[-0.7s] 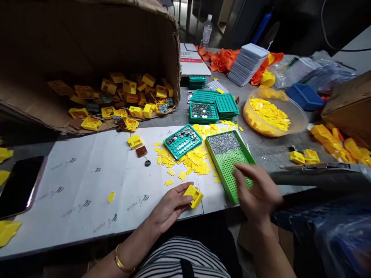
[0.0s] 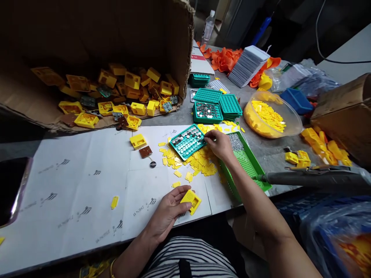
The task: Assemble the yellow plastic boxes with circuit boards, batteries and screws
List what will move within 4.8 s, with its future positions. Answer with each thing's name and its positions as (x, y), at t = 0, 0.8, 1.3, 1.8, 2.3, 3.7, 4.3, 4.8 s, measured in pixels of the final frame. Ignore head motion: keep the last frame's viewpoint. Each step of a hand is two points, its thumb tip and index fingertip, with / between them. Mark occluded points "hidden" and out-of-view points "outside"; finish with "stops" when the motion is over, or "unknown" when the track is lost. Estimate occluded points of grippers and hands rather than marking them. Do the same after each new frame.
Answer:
yellow plastic box: (191, 202) (184, 194) (176, 181) (180, 183) (179, 186) (176, 180) (173, 182) (175, 188)
small silver button batteries: hidden (198, 141) (181, 179) (184, 181) hidden hidden (175, 179) (178, 185)
left hand: (193, 202)/(190, 187) (187, 194)/(185, 180) (179, 179)/(177, 171) (183, 183)/(179, 172) (181, 185)/(180, 175) (176, 179)/(176, 170) (174, 181)/(174, 174) (176, 186)/(173, 178)
right hand: (205, 137)/(203, 136) (200, 141)/(198, 139) (184, 179)/(183, 178) (187, 179)/(183, 181) (185, 172)/(184, 167) (181, 179)/(179, 178) (181, 180)/(178, 169) (183, 191)/(180, 181)

